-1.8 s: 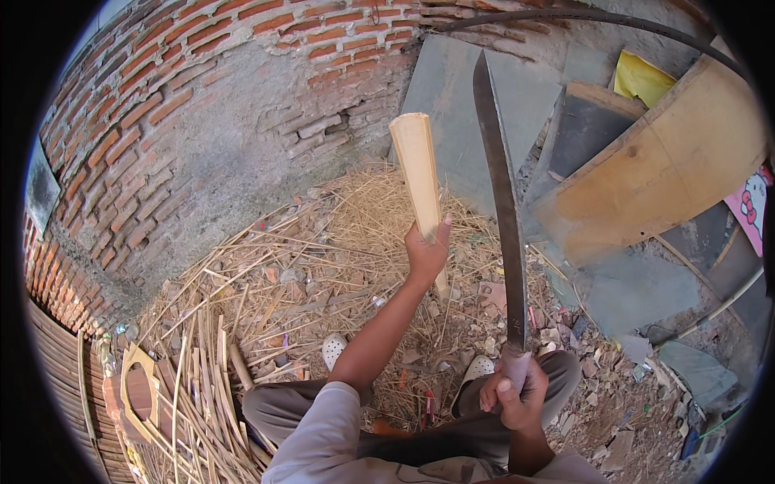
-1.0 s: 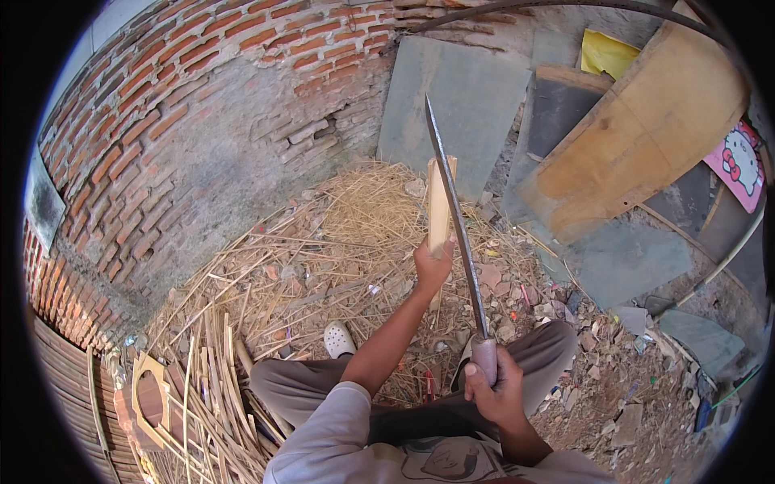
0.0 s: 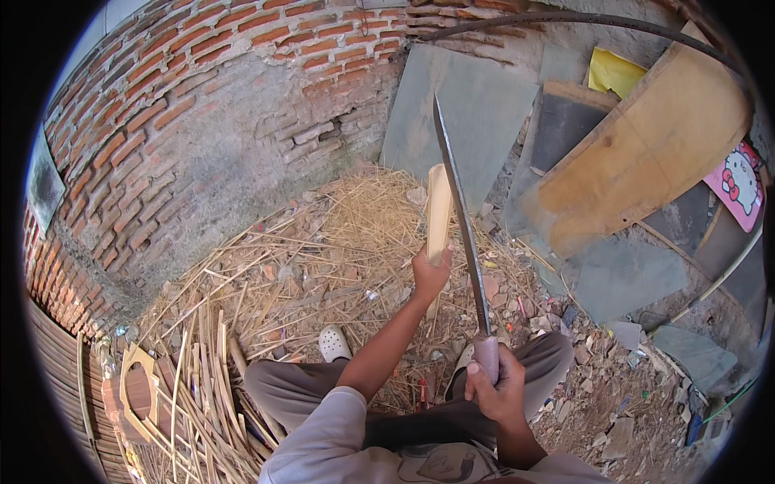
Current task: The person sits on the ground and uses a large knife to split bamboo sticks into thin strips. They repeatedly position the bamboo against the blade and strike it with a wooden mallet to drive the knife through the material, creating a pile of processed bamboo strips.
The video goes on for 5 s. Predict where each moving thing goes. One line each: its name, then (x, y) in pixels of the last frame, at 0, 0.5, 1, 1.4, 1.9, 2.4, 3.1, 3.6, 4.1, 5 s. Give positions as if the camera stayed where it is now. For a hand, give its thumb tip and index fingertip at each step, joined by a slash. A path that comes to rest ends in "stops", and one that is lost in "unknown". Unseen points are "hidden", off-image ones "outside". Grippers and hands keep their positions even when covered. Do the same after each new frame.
machete with purple-brown handle: (466, 238) (463, 241) (459, 242) (412, 244) (369, 250) (392, 244) (392, 251) (400, 254) (397, 253) (393, 257)
pale bamboo slat: (437, 230) (438, 231) (440, 235) (433, 233) (413, 232) (419, 226) (415, 228) stops
left hand: (450, 245)/(446, 245) (451, 248)/(448, 244) (462, 392)/(442, 341) (419, 366)/(423, 352) (388, 360)/(393, 359) (397, 360)/(406, 370) (404, 377)/(404, 375) (407, 381)/(409, 375) stops
right hand: (470, 365)/(472, 357) (465, 363)/(468, 354) (458, 351)/(450, 344) (475, 346)/(467, 318) (504, 296)/(515, 261) (412, 212)/(414, 200) (407, 213)/(412, 200) (408, 213)/(412, 204) stops

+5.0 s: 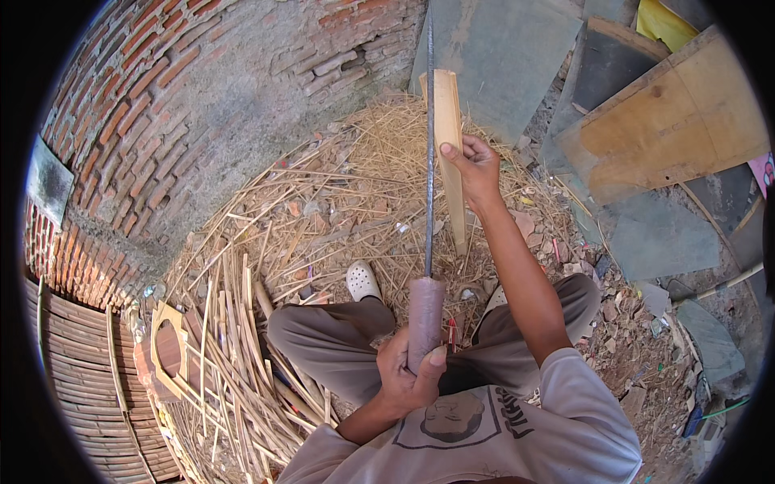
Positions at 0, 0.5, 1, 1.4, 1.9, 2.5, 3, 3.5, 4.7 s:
machete with purple-brown handle: (430, 194) (439, 193) (436, 198) (434, 198) (416, 187) (411, 138) (418, 135) (381, 140) (449, 205)
pale bamboo slat: (451, 160) (453, 160) (453, 163) (449, 161) (442, 158) (463, 132) (467, 136) (433, 150) (474, 146)
long round wooden club: hidden hidden hidden hidden hidden hidden (612, 274) (603, 84) (573, 162)
left hand: (440, 350)/(440, 339) (447, 349)/(443, 337) (444, 352)/(441, 346) (444, 354)/(441, 344) (419, 344)/(425, 346) (406, 254)/(412, 275) (412, 257)/(416, 278) (374, 262)/(384, 287) (430, 305)/(420, 310)

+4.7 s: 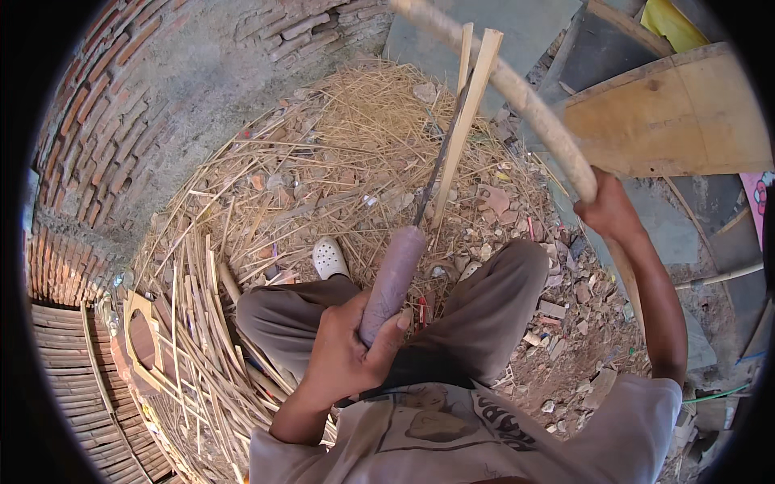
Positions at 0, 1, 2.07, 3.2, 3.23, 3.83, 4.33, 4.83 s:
machete with purple-brown handle: (426, 196) (409, 226) (405, 222) (404, 215) (403, 215) (402, 220) (406, 242) (410, 218)
pale bamboo slat: (460, 127) (447, 131) (423, 130) (403, 132) (404, 133) (388, 137) (411, 146) (422, 129)
long round wooden club: (567, 151) (609, 142) (508, 231) (567, 151) (558, 145) (551, 152) (489, 243) (494, 190)
left hand: (404, 314)/(392, 315) (384, 313)/(363, 303) (379, 276)/(365, 271) (389, 269)/(377, 268) (390, 270)/(378, 269) (389, 274)/(378, 271) (385, 282)/(377, 274) (379, 256)/(372, 249)
right hand: (585, 201)/(587, 171) (595, 164)/(595, 136) (508, 246)/(510, 229) (532, 169)/(536, 155) (526, 170)/(530, 156) (524, 158)/(528, 144) (480, 244)/(484, 239) (485, 217)/(491, 208)

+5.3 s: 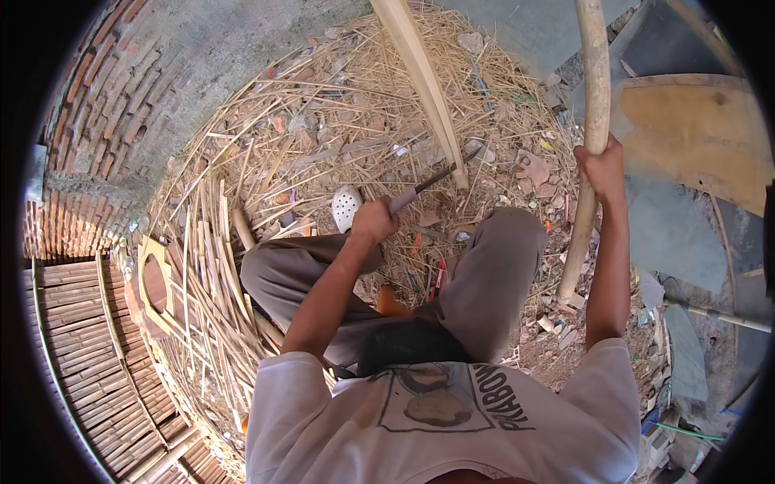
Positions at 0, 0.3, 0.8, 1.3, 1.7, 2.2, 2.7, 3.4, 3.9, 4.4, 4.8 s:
machete with purple-brown handle: (435, 179) (439, 177) (429, 184) (450, 191) (474, 194) (472, 206) (468, 215) (458, 199) (450, 199) (443, 192) (442, 179)
pale bamboo slat: (429, 87) (437, 76) (390, 90) (460, 80) (509, 86) (475, 109) (466, 142) (469, 76) (443, 70) (390, 78) (418, 76)
long round wooden club: (596, 145) (513, 212) (558, 238) (556, 244) (554, 249) (552, 255) stops
left hand: (395, 214)/(388, 208) (394, 209)/(389, 202) (402, 218)/(393, 210) (447, 218)/(432, 210) (474, 240)/(462, 212) (462, 64)/(462, 63) (478, 103)/(488, 86) outside (414, 40)/(410, 38) (452, 224)/(438, 223) (438, 212)/(427, 207)
right hand: (576, 152)/(581, 146) (512, 217)/(517, 207) (549, 263)/(561, 253) (561, 313)/(571, 311) (470, 222)/(467, 224) (450, 234)/(460, 240) (446, 251)/(452, 254) (435, 233)/(441, 236) (428, 230)/(433, 229) (463, 219)/(444, 223) (557, 245)/(543, 233)

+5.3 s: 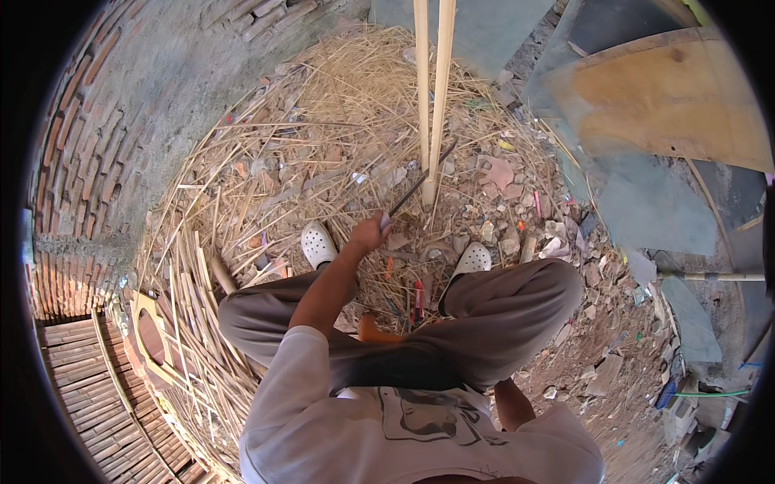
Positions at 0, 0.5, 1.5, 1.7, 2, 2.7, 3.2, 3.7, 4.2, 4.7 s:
machete with purple-brown handle: (412, 191) (415, 186) (414, 186) (415, 186) (412, 188) (409, 192) (409, 199) (405, 210) (409, 200) (401, 200)
pale bamboo slat: (432, 97) (428, 95) (430, 95) (439, 98) (432, 103) (429, 110) (438, 111) (406, 90) (340, 107) (337, 96)
long round wooden club: (528, 249) (557, 247) (499, 229) (540, 207) (571, 166) (587, 150) (590, 167) (474, 228) (542, 268) (538, 265)
left hand: (392, 225)/(381, 214) (389, 224)/(380, 215) (390, 221)/(383, 215) (390, 222)/(383, 216) (391, 222)/(382, 215) (387, 227)/(379, 219) (389, 226)/(381, 221) (385, 232)/(378, 229) (392, 233)/(381, 230) (392, 238)/(380, 236)
right hand: (515, 322)/(519, 321) (530, 294)/(538, 288) (516, 258)/(517, 243) (539, 233)/(548, 215) (549, 207)/(561, 194) (547, 192)/(560, 181) (570, 188)/(577, 177) (485, 269)/(492, 258) (518, 312)/(534, 307) (483, 261)/(484, 250)

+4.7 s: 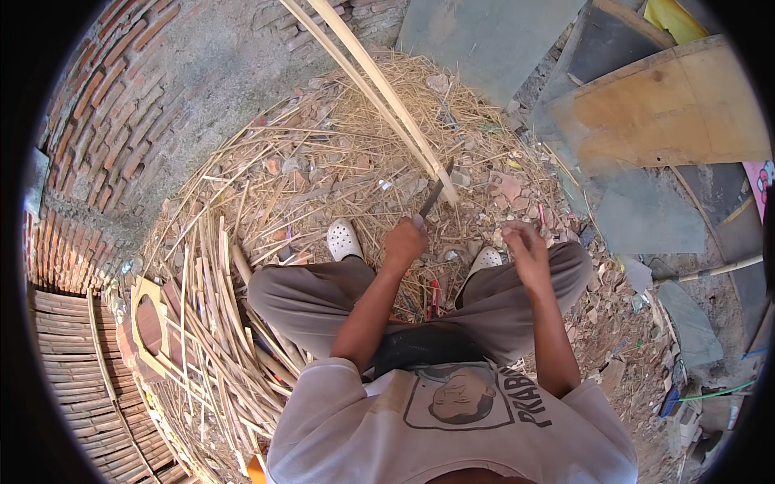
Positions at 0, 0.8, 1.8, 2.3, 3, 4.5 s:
machete with purple-brown handle: (434, 196) (421, 234) (427, 239) (433, 238) (436, 246) (440, 244)
pale bamboo slat: (387, 103) (404, 131) (419, 144) (424, 139) (379, 150) (367, 141)
left hand: (424, 229)/(411, 228) (424, 257)/(411, 252) (431, 262)/(416, 253) (445, 270)/(427, 254) (345, 145)/(364, 143) (352, 110)/(373, 115)
right hand: (508, 235)/(508, 231) (436, 253)/(446, 226) (461, 236)/(441, 227) (432, 254)/(429, 265) (441, 278)/(448, 279) (452, 285)/(452, 286)

